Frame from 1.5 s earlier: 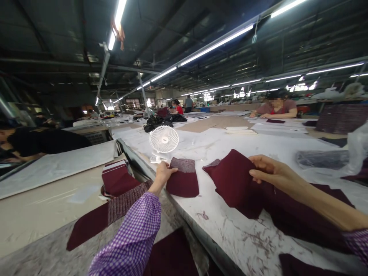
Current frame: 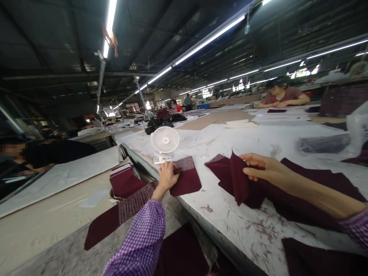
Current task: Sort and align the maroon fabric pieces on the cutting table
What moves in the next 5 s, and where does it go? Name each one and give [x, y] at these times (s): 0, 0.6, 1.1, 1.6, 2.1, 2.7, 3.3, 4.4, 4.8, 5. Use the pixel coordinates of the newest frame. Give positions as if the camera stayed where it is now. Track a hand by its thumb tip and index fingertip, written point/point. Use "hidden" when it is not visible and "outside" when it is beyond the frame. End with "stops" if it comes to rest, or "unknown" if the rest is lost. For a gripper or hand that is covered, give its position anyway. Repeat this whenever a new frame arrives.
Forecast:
maroon fabric piece: [239, 179] [241, 181] [254, 168] [268, 155] [243, 181] [218, 208] [215, 217] [233, 211] [274, 162] [259, 193]
maroon fabric bundle: [319, 259] [319, 259] [319, 259] outside [212, 182] [207, 184] [207, 184] [207, 184] hidden hidden
maroon fabric piece: hidden hidden hidden hidden hidden hidden hidden [220, 229] [206, 183] [207, 186]
left hand: [177, 173]/[176, 169] [183, 174]/[180, 174] outside outside [199, 177]/[197, 169] [216, 221]/[232, 226] [191, 214]/[208, 221] [203, 208]/[196, 203] [182, 179]/[179, 176] [185, 179]/[174, 172]
right hand: [241, 170]/[235, 163] [242, 169]/[236, 163] [261, 155]/[255, 142] [287, 141]/[277, 126] unknown

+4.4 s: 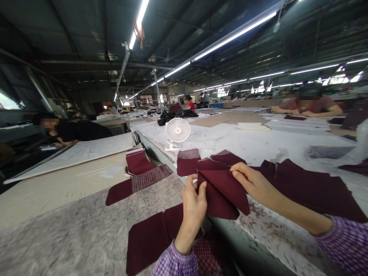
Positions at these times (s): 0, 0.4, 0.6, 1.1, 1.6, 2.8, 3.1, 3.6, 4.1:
maroon fabric piece: [230, 188] [273, 156] [254, 175] [238, 235] [255, 234] [255, 229] [256, 230] [268, 233] [267, 233]
maroon fabric piece: [217, 204] [209, 171] [210, 173] [207, 173] stops
left hand: [206, 182]/[200, 179] [190, 163]/[187, 160] [193, 163]/[183, 156] [224, 207]/[213, 192] [231, 196]/[230, 190] [239, 194]/[248, 197] [239, 194]/[249, 200] [245, 195]/[255, 198] [238, 198]/[244, 204]
right hand: [235, 168]/[233, 171] [273, 136]/[269, 139] [251, 152]/[248, 154] [239, 224]/[229, 228] [257, 206]/[240, 192] [254, 193]/[254, 197] [261, 194]/[256, 199] [265, 196]/[248, 193] unknown

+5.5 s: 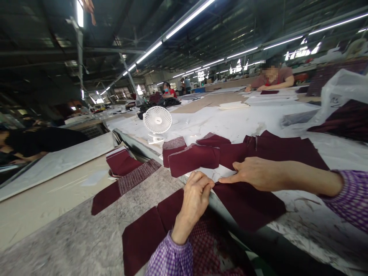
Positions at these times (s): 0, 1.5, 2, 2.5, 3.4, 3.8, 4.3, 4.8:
maroon fabric piece: [248, 202] [208, 180] [199, 186] [221, 206] [231, 225] [234, 229] [234, 232] [232, 233]
left hand: [212, 182]/[215, 188] [190, 188]/[193, 188] [180, 205]/[171, 188] [186, 188]/[187, 196] [211, 199]/[218, 212] [208, 196]/[211, 215] [212, 200]/[215, 219] [202, 193]/[200, 211]
right hand: [245, 173]/[221, 181] [223, 172]/[216, 179] [232, 187]/[215, 190] [215, 175]/[208, 170] [223, 195]/[221, 203] [219, 191]/[215, 200] [219, 190]/[220, 202] [218, 183]/[217, 191]

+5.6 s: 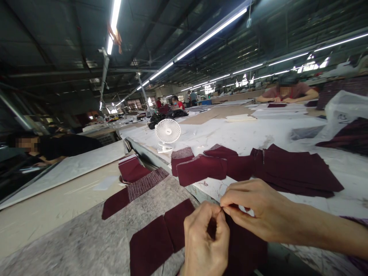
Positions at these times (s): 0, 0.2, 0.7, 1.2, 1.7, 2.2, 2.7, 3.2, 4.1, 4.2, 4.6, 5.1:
maroon fabric piece: [244, 242] [246, 245] [234, 240] [238, 240] [235, 242] [234, 243] [241, 252] [233, 242] [225, 229] [225, 229] [225, 232] [217, 226]
left hand: [219, 212]/[224, 228] [220, 215]/[225, 230] [219, 206]/[213, 222] [216, 202]/[216, 218] [223, 211]/[216, 227] [216, 206]/[210, 222] [224, 214]/[216, 230] [216, 210]/[214, 223] [214, 214]/[217, 215] [216, 216]/[218, 217] [213, 215]/[215, 215] [209, 213]/[214, 220]
right hand: [231, 204]/[229, 215] [232, 206]/[233, 219] [226, 199]/[228, 208] [227, 200]/[223, 206] [228, 202]/[231, 211] [226, 203]/[225, 206] [233, 201]/[235, 212] [224, 205]/[228, 222] [222, 210]/[224, 223] [222, 209]/[229, 227] [221, 212]/[223, 227] [218, 213]/[222, 233]

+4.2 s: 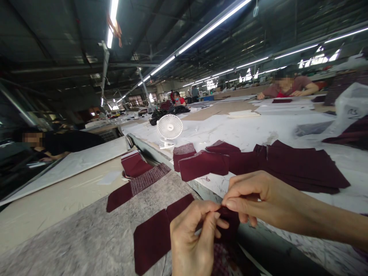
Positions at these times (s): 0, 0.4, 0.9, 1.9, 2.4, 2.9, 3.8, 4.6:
maroon fabric piece: [229, 222] [229, 225] [222, 219] [230, 203] [229, 203] [227, 231] [234, 229] [292, 161]
left hand: [219, 210]/[221, 211] [217, 208]/[219, 209] [213, 207]/[218, 213] [219, 215]/[217, 212] [217, 215]/[217, 214] [216, 210]/[217, 216] [218, 208]/[219, 221] [197, 180]/[195, 172]
right hand: [226, 203]/[233, 221] [225, 206]/[227, 220] [222, 207]/[226, 227] [237, 214]/[233, 232] [237, 215]/[234, 232] [224, 207]/[225, 223] [222, 210]/[229, 221] [293, 132]/[285, 136]

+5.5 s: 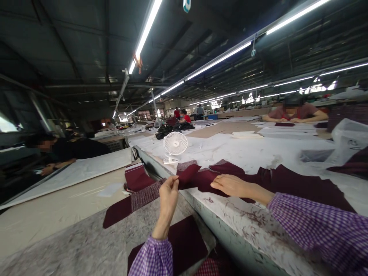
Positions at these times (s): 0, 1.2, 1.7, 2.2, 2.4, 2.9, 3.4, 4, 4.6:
maroon fabric piece: [189, 176] [270, 250] [271, 251] [271, 251] [275, 238] [275, 240] [276, 244] stops
left hand: [180, 181]/[183, 179] [250, 209]/[257, 212] [251, 209]/[259, 212] [251, 210]/[259, 215] [250, 202]/[259, 205] [243, 210]/[250, 213] [243, 211]/[249, 215] [229, 211]/[233, 211] [225, 207]/[230, 211]

